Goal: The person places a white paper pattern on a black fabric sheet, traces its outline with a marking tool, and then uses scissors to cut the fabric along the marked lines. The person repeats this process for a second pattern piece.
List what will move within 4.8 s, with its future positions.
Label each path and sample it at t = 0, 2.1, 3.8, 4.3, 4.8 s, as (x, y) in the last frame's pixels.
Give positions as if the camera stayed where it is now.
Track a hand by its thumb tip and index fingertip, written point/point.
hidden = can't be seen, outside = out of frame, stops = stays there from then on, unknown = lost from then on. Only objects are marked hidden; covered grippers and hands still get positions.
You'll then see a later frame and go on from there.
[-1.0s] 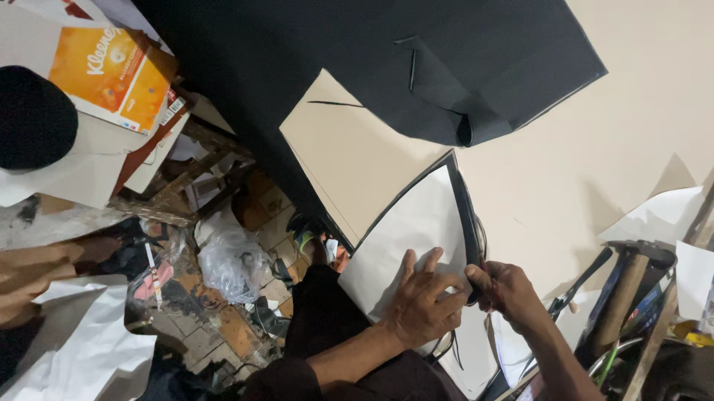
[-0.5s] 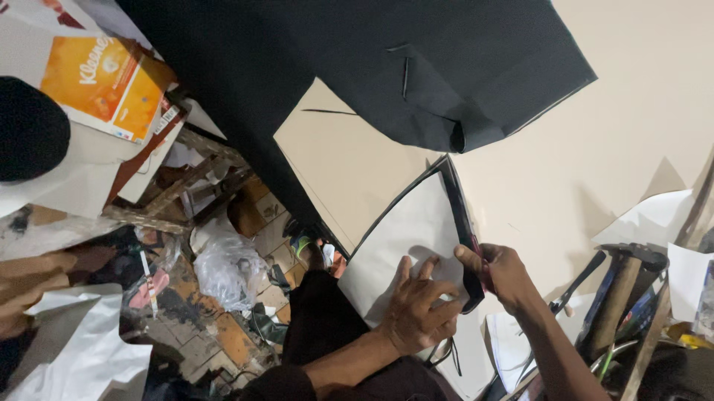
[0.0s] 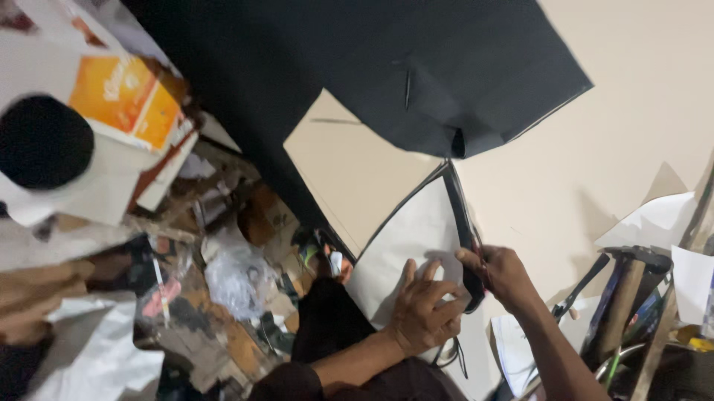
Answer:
red-handled scissors: (476, 245) (589, 279) stops
large black fabric sheet: (329, 47) (329, 47) (400, 18) outside outside
black fabric piece with large white paper pattern: (411, 251) outside stops
left hand: (458, 314)/(463, 304) (483, 319)/(493, 311) (394, 94)/(391, 91) (403, 82)/(411, 71) (381, 72)/(384, 65)

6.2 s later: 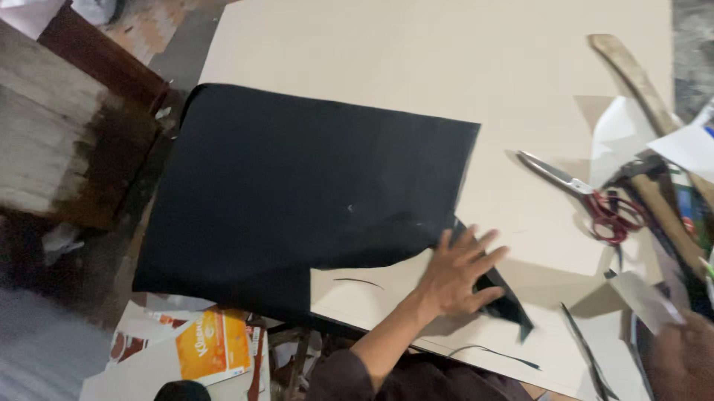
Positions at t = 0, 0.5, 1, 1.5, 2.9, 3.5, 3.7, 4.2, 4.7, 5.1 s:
large black fabric sheet: (301, 195) (273, 192) (273, 185) (279, 201) (280, 175) (311, 179) (309, 175) (305, 174) (302, 178) (287, 177)
small curved white paper pattern: (647, 303) (478, 200) (406, 200) (406, 200) (397, 169) (282, 158) (278, 156) (276, 151) (275, 158) (333, 159)
left hand: (499, 294)/(499, 247) (398, 273)/(384, 235) (385, 260)/(396, 235) (394, 261)/(386, 237) (371, 178)/(364, 178) (277, 178)/(278, 184) (276, 177)/(280, 185) (271, 169)/(274, 173) (270, 175)/(272, 180) (330, 170)/(334, 172)
right hand: (640, 317)/(645, 303) (509, 228)/(501, 219) (471, 277)/(498, 246) (482, 263)/(485, 262) (480, 195)/(483, 187) (466, 127)/(475, 119) (466, 128)/(471, 123) (459, 126)/(462, 123) (464, 117)/(470, 104) (431, 157)/(443, 136)

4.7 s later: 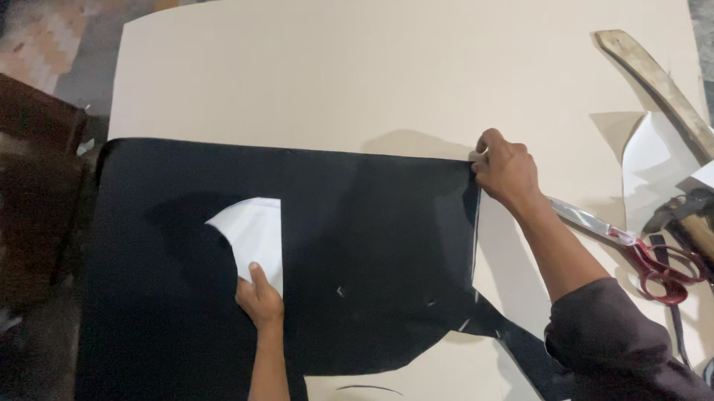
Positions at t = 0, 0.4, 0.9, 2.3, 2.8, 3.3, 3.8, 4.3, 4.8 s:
large black fabric sheet: (292, 262) (440, 238) stops
small curved white paper pattern: (254, 234) (326, 229) (429, 211) (443, 221) (446, 222) (436, 214) stops
long curved wooden ruler: (664, 95) (664, 95) (664, 95) (664, 95) (664, 95) (664, 95) (664, 95) (664, 95) outside
left hand: (252, 262)/(256, 260) (326, 250)/(330, 245) (428, 229)/(398, 205) (467, 258)/(468, 207) (470, 264)/(471, 209) (464, 261)/(465, 207) (466, 256)/(465, 205) (466, 251)/(465, 201) (466, 259)/(464, 208)
right hand: (479, 163)/(485, 147) (449, 226)/(461, 197) (449, 270)/(470, 243) (468, 292)/(469, 285) (469, 296)/(470, 286) (473, 298)/(475, 295) outside outside outside

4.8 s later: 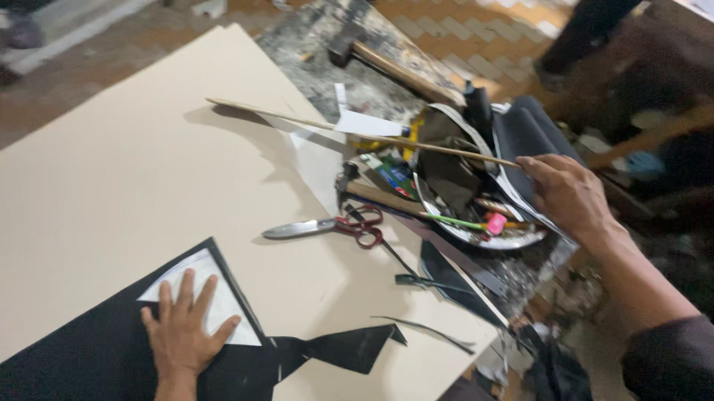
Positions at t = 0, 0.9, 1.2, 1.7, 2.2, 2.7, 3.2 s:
black fabric piece with large white paper pattern: (535, 143) (535, 143) (535, 143) (535, 143) (535, 143) (548, 130) (569, 28)
long curved wooden ruler: (390, 139) (401, 155) (405, 149) (396, 159) (376, 169) stops
right hand: (536, 187)/(520, 162) (478, 188)/(458, 179) (481, 197)/(470, 176) (504, 191)/(478, 189) (517, 219)/(533, 159) (570, 170)/(568, 158) (590, 37)/(584, 14)

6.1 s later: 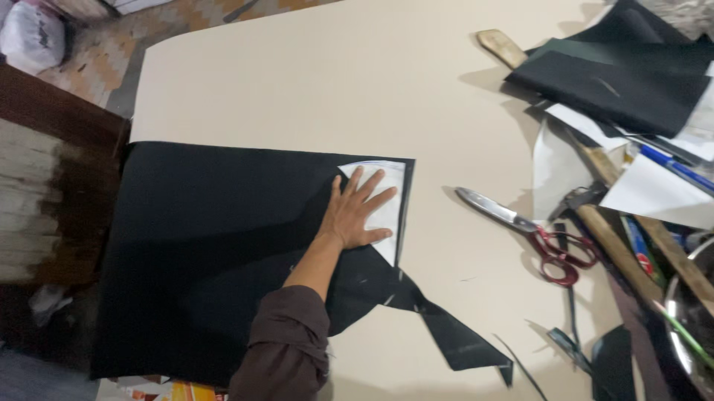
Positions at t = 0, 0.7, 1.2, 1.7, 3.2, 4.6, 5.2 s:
small marking chalk: hidden hidden hidden (343, 156) (363, 155) (409, 161) (413, 193)
left hand: (390, 234)/(393, 188) (383, 239)/(384, 192) (377, 235)/(376, 187) (376, 232)/(376, 185) (377, 229)/(378, 185) (380, 232)/(381, 184) (381, 235)/(383, 187)

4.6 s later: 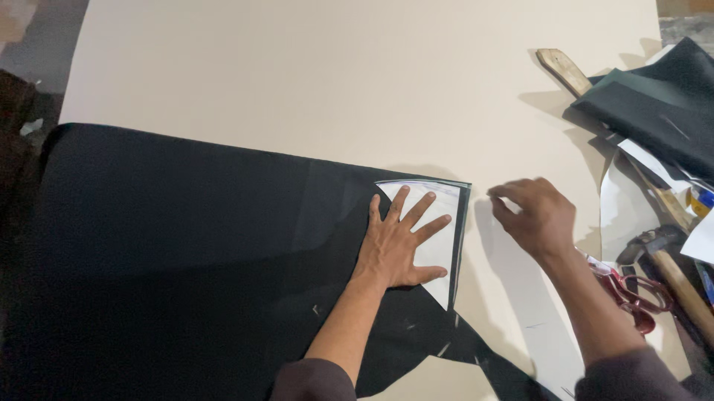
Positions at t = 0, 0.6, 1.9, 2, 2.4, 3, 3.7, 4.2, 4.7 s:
small marking chalk: (490, 194) (492, 233) (499, 239) (499, 239) (499, 237) (464, 202) (449, 316) (400, 293) hidden
left hand: (448, 275)/(449, 216) (446, 278)/(450, 219) (450, 282)/(456, 222) (450, 281)/(456, 222) (449, 283)/(456, 219) (436, 289)/(453, 205) (439, 287)/(455, 207) (410, 251)/(454, 211) (419, 234)/(435, 228)
right hand: (495, 203)/(493, 194) (492, 246)/(496, 235) (496, 245)/(501, 238) (497, 244)/(501, 237) (493, 238)/(497, 232) (465, 207)/(471, 200) (452, 324)/(453, 314) (406, 303)/(407, 291) (388, 288)/(394, 276)

